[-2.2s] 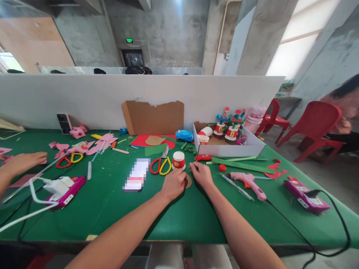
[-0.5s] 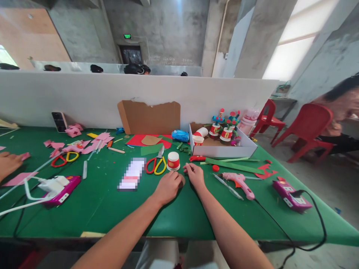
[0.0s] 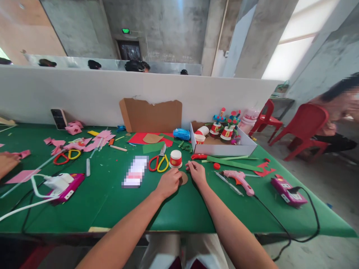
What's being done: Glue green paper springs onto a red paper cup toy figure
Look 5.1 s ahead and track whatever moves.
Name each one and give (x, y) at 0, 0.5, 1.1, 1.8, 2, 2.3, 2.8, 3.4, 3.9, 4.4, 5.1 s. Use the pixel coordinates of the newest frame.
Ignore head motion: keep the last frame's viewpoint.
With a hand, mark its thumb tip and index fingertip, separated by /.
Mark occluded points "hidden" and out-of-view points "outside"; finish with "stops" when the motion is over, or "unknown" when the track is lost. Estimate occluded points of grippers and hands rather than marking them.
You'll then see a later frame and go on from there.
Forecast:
pink hot glue gun: (239, 179) (239, 179) (239, 179) (239, 179) (239, 179) (239, 179) (239, 179) (239, 179) (239, 179) (239, 179) (238, 170)
translucent white pen: (228, 183) (228, 183) (228, 183) (228, 183) (228, 183) (218, 175) (217, 179) (204, 169) (206, 174) (210, 174) (210, 174)
left hand: (176, 178)/(180, 182) (165, 160)/(170, 162) (177, 183)/(185, 187) (176, 182)/(185, 186) (176, 183)/(184, 187) (177, 182)/(185, 186) (177, 182)/(186, 185) (177, 183)/(184, 188) stops
right hand: (188, 159)/(185, 167) (173, 185)/(177, 171) (202, 172)/(199, 172) (219, 179)/(219, 178) (219, 180)/(222, 179) (221, 181)/(222, 180) (222, 183)/(222, 183) (196, 163)/(198, 167) (205, 173)/(198, 170) (241, 181)/(245, 179) (239, 175)/(239, 181)

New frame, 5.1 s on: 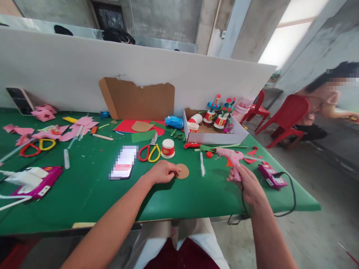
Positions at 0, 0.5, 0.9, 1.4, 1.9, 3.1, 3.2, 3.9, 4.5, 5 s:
red and white paper cup: (168, 148) (168, 148) (168, 148) (168, 148) (168, 148) (184, 167) (184, 166) (183, 168) (184, 168) (178, 149)
pink hot glue gun: (233, 158) (206, 161) (200, 159) (208, 161) (211, 163) (232, 163) (232, 163) (227, 169) stops
left hand: (170, 174)/(178, 178) (171, 174)/(179, 178) (170, 173)/(179, 177) (170, 173)/(179, 176) (183, 161)/(183, 163) (186, 172)/(189, 155) (186, 174)/(190, 153) (178, 181)/(185, 159) (180, 178)/(186, 157) (173, 163)/(170, 134)
right hand: (233, 164)/(232, 169) (200, 165)/(199, 163) (194, 164)/(196, 162) (206, 163)/(201, 167) (205, 167)/(204, 170) (227, 166)/(229, 172) (227, 167)/(230, 174) (182, 181)/(184, 161) (178, 181)/(181, 161) (175, 159)/(174, 152)

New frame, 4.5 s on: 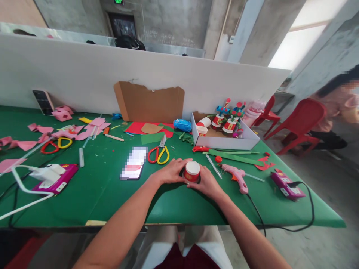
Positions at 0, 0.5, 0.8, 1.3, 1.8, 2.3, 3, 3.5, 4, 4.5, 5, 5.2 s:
red and white paper cup: (192, 172) (187, 153) (184, 157) (178, 150) (182, 155) (183, 156) (182, 156) (183, 156) (178, 152) (183, 156) (185, 157) (187, 159)
pink hot glue gun: (237, 175) (237, 175) (237, 175) (237, 175) (237, 175) (237, 175) (237, 175) (237, 175) (237, 175) (240, 173) (235, 172) (229, 171)
left hand: (188, 183)/(194, 161) (182, 166)/(180, 138) (184, 176)/(184, 142) (184, 161)/(175, 136) (186, 165)/(181, 142) (186, 167)/(182, 143) (187, 168)/(184, 143) (187, 167)/(184, 143) (183, 161)/(176, 139) (186, 165)/(184, 144) (188, 167)/(186, 145) (188, 166)/(188, 147)
right hand: (186, 185)/(189, 165) (185, 163)/(183, 156) (183, 166)/(179, 160) (193, 147)/(177, 157) (187, 152)/(175, 160) (187, 158)/(177, 160) (184, 159)/(178, 160) (184, 156)/(177, 160) (237, 175)/(239, 177) (243, 181)/(242, 179) (238, 175)/(231, 180) (229, 175)/(224, 178)

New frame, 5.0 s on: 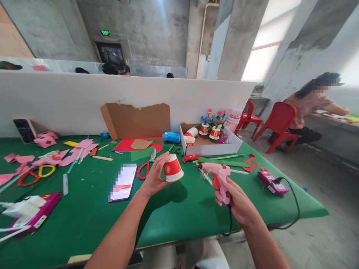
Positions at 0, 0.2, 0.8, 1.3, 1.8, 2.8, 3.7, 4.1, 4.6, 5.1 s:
pink hot glue gun: (219, 176) (214, 176) (212, 176) (212, 176) (211, 176) (207, 179) (201, 180) (197, 180) (196, 179) (192, 180)
left hand: (176, 178)/(172, 156) (177, 177)/(174, 158) (177, 177)/(174, 159) (177, 178)/(176, 159) (178, 178)/(176, 159) stops
right hand: (220, 179)/(217, 184) (212, 180)/(211, 183) (210, 181)/(208, 183) (209, 180)/(209, 185) (209, 180)/(209, 186) (208, 185)/(207, 187) (203, 187)/(199, 180) (200, 188)/(194, 181) (198, 187)/(194, 178) (195, 188)/(191, 185)

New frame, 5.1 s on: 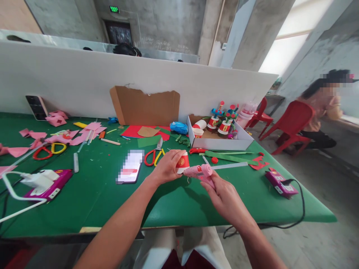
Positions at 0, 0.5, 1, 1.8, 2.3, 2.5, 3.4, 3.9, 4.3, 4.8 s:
red and white paper cup: (182, 162) (182, 163) (182, 162) (175, 153) (170, 147) (175, 151) (176, 159) stops
round cardboard disc: hidden hidden hidden hidden (163, 149) (168, 152) (175, 160) stops
pink hot glue gun: (203, 173) (203, 173) (207, 173) (221, 167) (215, 158) (214, 155) (211, 158) (211, 159) stops
left hand: (182, 172)/(187, 152) (182, 171)/(186, 152) (183, 171)/(187, 152) (177, 165)/(172, 140) (164, 148)/(168, 143) (169, 151)/(172, 147) (177, 159)/(180, 156) stops
right hand: (204, 181)/(199, 178) (205, 181)/(200, 177) (209, 181)/(204, 175) (221, 171)/(216, 179) (215, 165)/(210, 168) (212, 160)/(208, 165) (211, 161)/(209, 166) (211, 162)/(209, 167) (212, 164)/(210, 169) (213, 166)/(210, 170)

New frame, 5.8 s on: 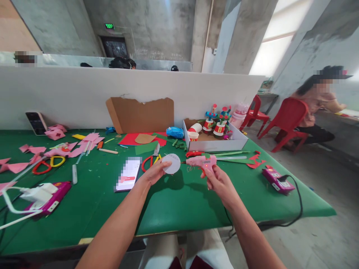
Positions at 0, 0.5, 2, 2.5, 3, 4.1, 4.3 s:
round cardboard disc: (171, 164) (170, 161) (167, 157) stops
pink hot glue gun: (205, 163) (205, 164) (195, 171) (195, 171) (195, 171) (197, 169) (198, 169)
left hand: (172, 162)/(174, 160) (170, 160)/(173, 158) (167, 154)/(173, 161) stops
right hand: (204, 168)/(204, 172) (204, 168)/(203, 173) (191, 177)/(190, 170) (191, 178)/(189, 172) (191, 178)/(189, 171) (193, 176)/(192, 169) (194, 175)/(192, 168)

